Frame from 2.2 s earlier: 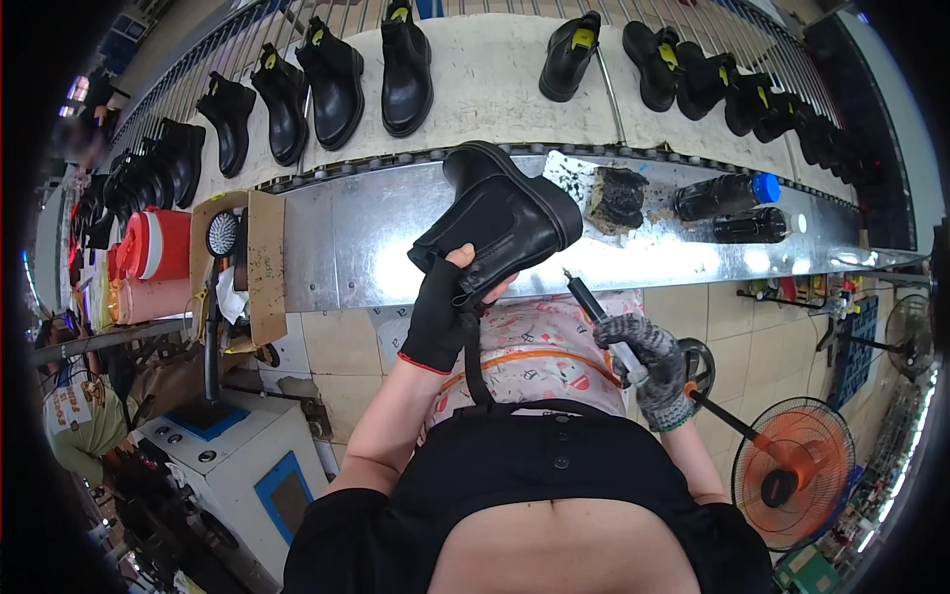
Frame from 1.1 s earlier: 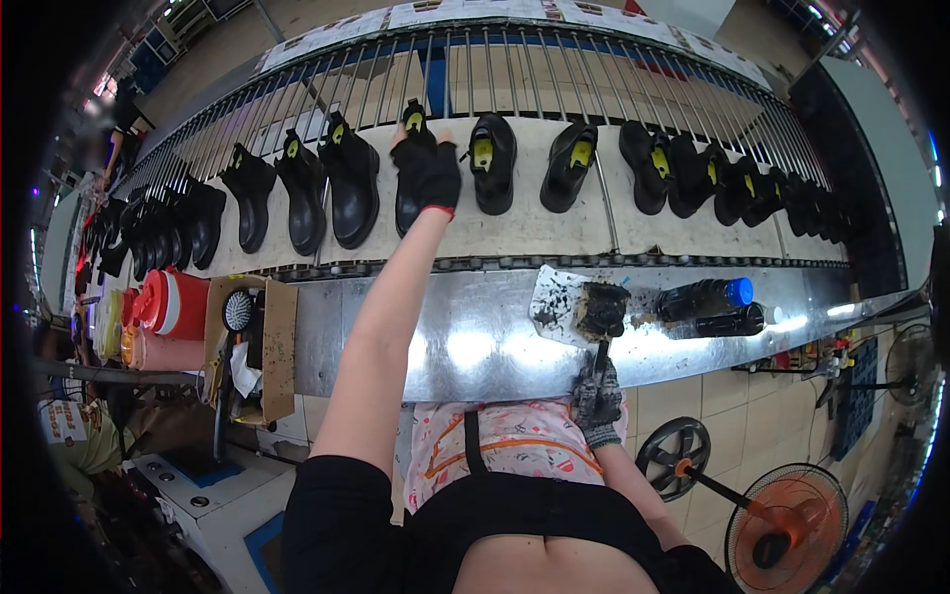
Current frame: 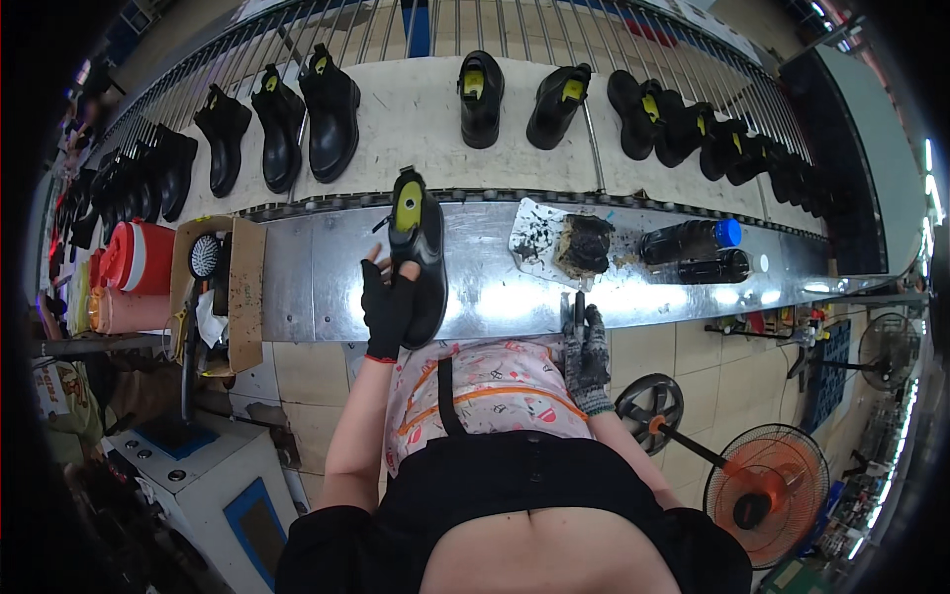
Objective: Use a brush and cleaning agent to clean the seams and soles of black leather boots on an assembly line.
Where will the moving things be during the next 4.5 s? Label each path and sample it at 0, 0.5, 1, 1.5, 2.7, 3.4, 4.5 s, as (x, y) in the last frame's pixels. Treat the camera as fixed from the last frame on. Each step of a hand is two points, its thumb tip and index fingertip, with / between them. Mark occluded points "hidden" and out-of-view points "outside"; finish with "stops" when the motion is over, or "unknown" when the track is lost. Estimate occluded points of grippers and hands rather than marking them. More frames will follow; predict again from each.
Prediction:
black leather ankle boot: (419, 255) (414, 263) (414, 286) (422, 291) (372, 248) (365, 240) (389, 247)
syringe-style applicator with black tip: (579, 319) (580, 314) (571, 310) (524, 292) (455, 286) (479, 305) (514, 287)
left hand: (408, 260)/(386, 244) (377, 149)/(416, 198) (323, 271)/(406, 293) (333, 285)/(413, 302) (263, 207)/(327, 224) (260, 191)/(317, 192) (342, 212)/(312, 208)
right hand: (570, 332)/(588, 304) (579, 322)/(592, 301) (582, 333)/(586, 306) (550, 351)/(532, 317) (485, 306)/(464, 298) (490, 307)/(476, 305) (536, 273)/(514, 280)

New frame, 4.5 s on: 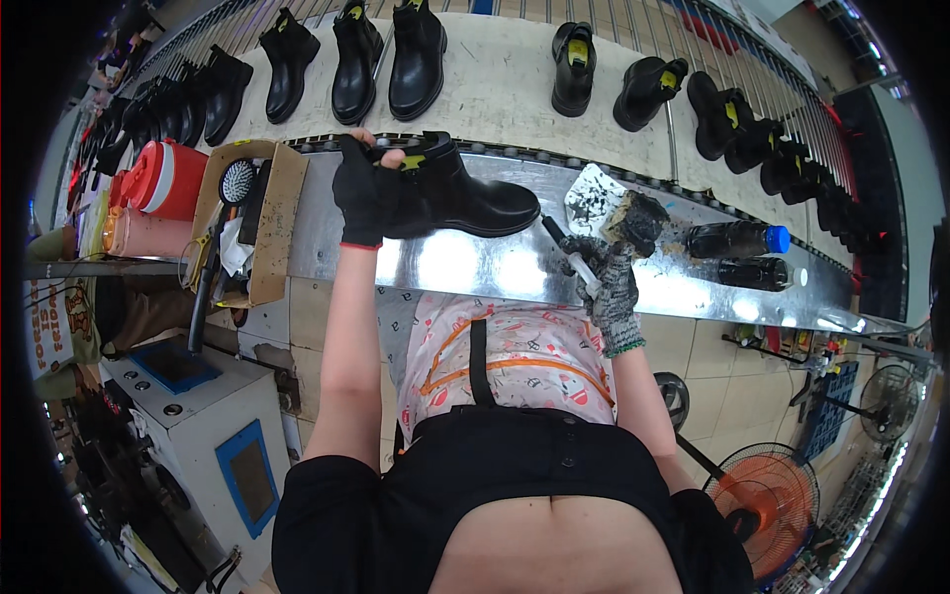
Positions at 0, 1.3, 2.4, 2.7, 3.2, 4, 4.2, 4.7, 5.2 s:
black leather ankle boot: (445, 193) (485, 239) (492, 218) (490, 166) (514, 46) (521, 55) stops
black leather ankle boot: (416, 59) (416, 59) (416, 59) (416, 59) (416, 59) (430, 68) (426, 118) (441, 194) (441, 188)
syringe-style applicator with black tip: (570, 254) (549, 276) (580, 326) (608, 291) (614, 289) (611, 288) (614, 283) (623, 299) (617, 290)
left hand: (404, 147)/(368, 140) (465, 292)/(457, 260) (469, 240)/(481, 233) (459, 178)/(478, 181) (531, 44)/(504, 29) (452, 84)/(406, 88) (434, 133)/(399, 119) (395, 143)/(424, 134) (366, 143)/(438, 160)
right hand: (595, 244)/(570, 248) (557, 290)/(546, 271) (598, 354)/(586, 330) (600, 303)/(615, 285) (610, 290)/(609, 279) (610, 286)/(607, 277) (609, 284)/(609, 274) (618, 306)/(632, 287) (617, 289)/(628, 277)

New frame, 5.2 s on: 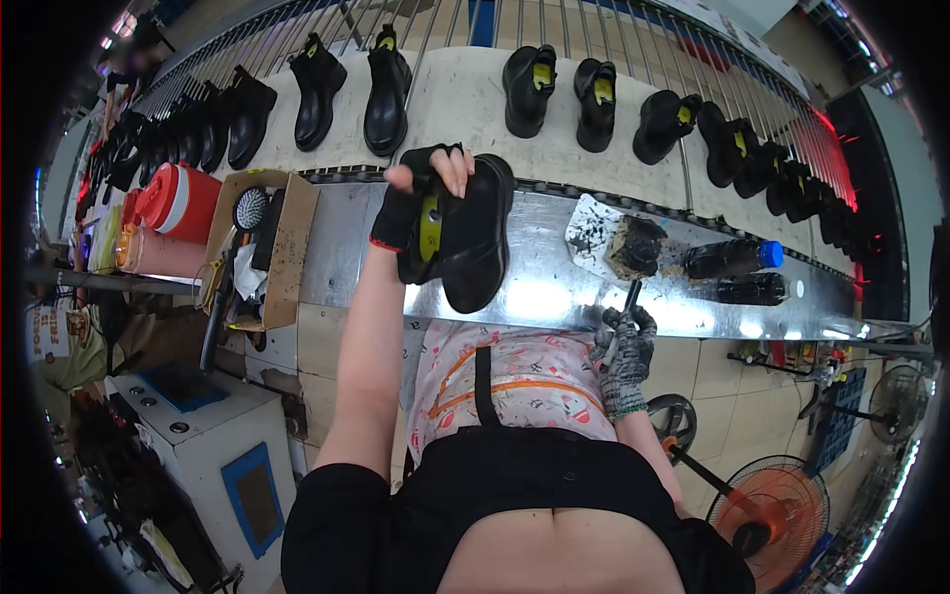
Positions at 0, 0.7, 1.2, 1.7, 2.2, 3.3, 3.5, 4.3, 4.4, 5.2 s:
black leather ankle boot: (463, 230) (477, 258) (482, 262) (443, 233) (422, 217) (427, 216) (432, 215) (475, 253) (476, 252) (474, 260)
syringe-style applicator with black tip: (623, 316) (578, 280) (575, 277) (534, 271) (518, 280) (538, 291) (552, 284) (553, 269) (549, 270) (552, 326)
left hand: (383, 179)/(452, 195) (387, 273)/(461, 273) (392, 281)/(461, 274) (325, 214)/(405, 223) (309, 178)/(371, 184) (354, 166)/(362, 159) (380, 168)/(362, 159) (466, 271)/(414, 256) (466, 279)/(420, 263) (470, 319)/(450, 292)
right hand: (624, 316)/(634, 304) (602, 340)/(580, 303) (601, 334)/(578, 296) (566, 300)/(535, 286) (543, 293)/(515, 287) (596, 268)/(536, 282) (606, 261)/(550, 273) (565, 263)/(545, 268) (557, 272)/(543, 271) (561, 333)/(548, 326)

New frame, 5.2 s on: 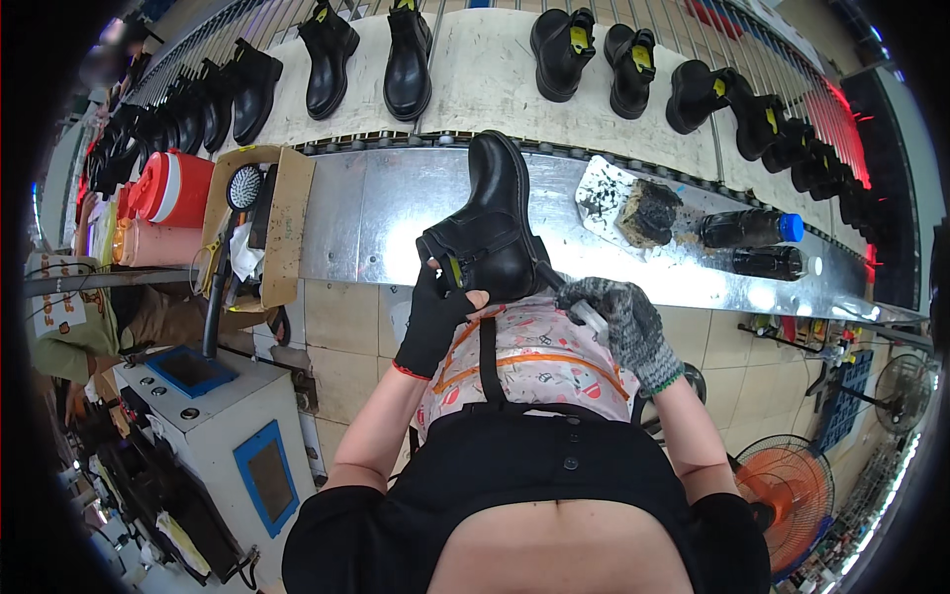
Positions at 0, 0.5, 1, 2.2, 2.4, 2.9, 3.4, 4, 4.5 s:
black leather ankle boot: (485, 226) (486, 218) (478, 197) (507, 44) stops
black leather ankle boot: (407, 59) (407, 59) (407, 59) (407, 59) (416, 38) (412, 74) (453, 186) (452, 213) (447, 206)
syringe-style applicator with black tip: (570, 297) (586, 315) (645, 263) (639, 270) (639, 276) (635, 270) (622, 283) (641, 286) (619, 256)
left hand: (482, 290)/(461, 260) (482, 272)/(469, 241) (463, 234)/(476, 218) (492, 29)/(437, 17) (436, 67)/(388, 55) (431, 107)/(413, 90) (469, 248)/(426, 201) (435, 97)/(470, 142) (409, 127)/(438, 200)
right hand: (580, 305)/(566, 297) (608, 346)/(582, 321) (630, 285)/(645, 257) (621, 282)/(627, 270) (636, 284)/(627, 276) (633, 278)/(625, 270) (612, 285)/(616, 276) (644, 281)/(658, 264) (623, 286)/(622, 264)

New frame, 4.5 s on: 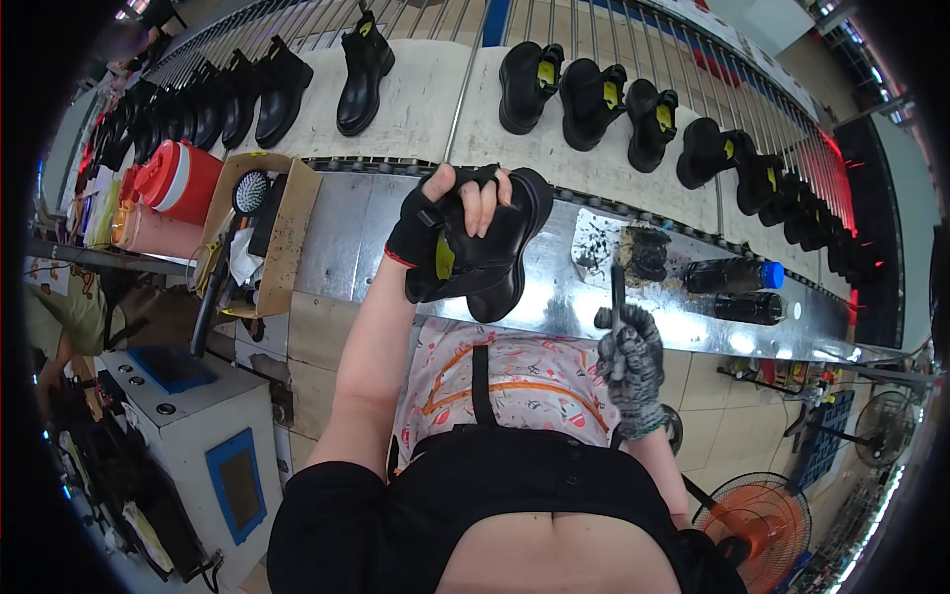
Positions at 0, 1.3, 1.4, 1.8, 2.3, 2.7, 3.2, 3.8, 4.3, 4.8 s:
black leather ankle boot: (482, 242) (481, 230) (473, 225) (449, 220) (440, 216) (450, 211) (475, 205) (473, 230) (502, 271) (519, 277)
syringe-style applicator with black tip: (619, 300) (571, 259) (556, 258) (522, 259) (525, 282) (551, 300) (571, 300) (586, 295) (587, 296) (582, 320)
left hand: (441, 158)/(459, 232) (436, 144)/(456, 218) (421, 140)/(443, 209) (376, 140)/(408, 196) (363, 140)/(396, 186) (375, 124)/(414, 158) (442, 130)/(440, 129) (450, 196)/(401, 173) (485, 286)/(432, 250) (502, 327)/(483, 281)
right hand: (621, 328)/(621, 308) (588, 299)/(567, 278) (572, 300)/(552, 275) (540, 291)/(517, 273) (548, 291)/(525, 292) (576, 302)/(548, 304) (630, 285)/(567, 293) (643, 284)/(588, 287) (618, 286)/(586, 292) (598, 323)/(576, 317)

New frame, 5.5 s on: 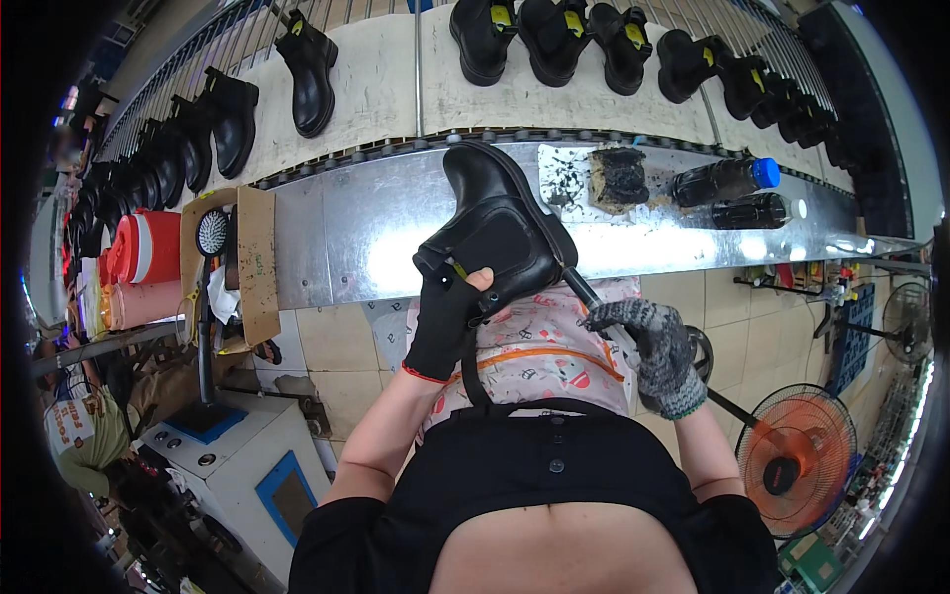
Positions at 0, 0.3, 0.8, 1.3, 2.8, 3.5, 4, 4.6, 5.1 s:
black leather ankle boot: (497, 230) (499, 218) (457, 151) (405, 48) (420, 46) stops
black leather ankle boot: (307, 74) (307, 74) (307, 74) (307, 74) (362, 200) (403, 191) (410, 191) (412, 190) (400, 203)
syringe-style applicator with black tip: (594, 304) (601, 312) (626, 242) (608, 253) (639, 259) (819, 213) (814, 186) (801, 186) (747, 189)
left hand: (488, 275)/(480, 248) (474, 252)/(488, 241) (423, 171)/(431, 154) (406, 36)/(373, 32) (397, 254)/(353, 221) (434, 234)/(382, 201) (450, 233)/(386, 208) (451, 229)/(389, 207) (439, 237)/(383, 213)
right hand: (618, 326)/(594, 319) (633, 352)/(599, 326) (615, 263)/(630, 235) (596, 259)/(600, 243) (628, 273)/(621, 260) (806, 242)/(787, 170) (798, 219)/(784, 169) (750, 182)/(780, 170) (762, 224)/(753, 186)

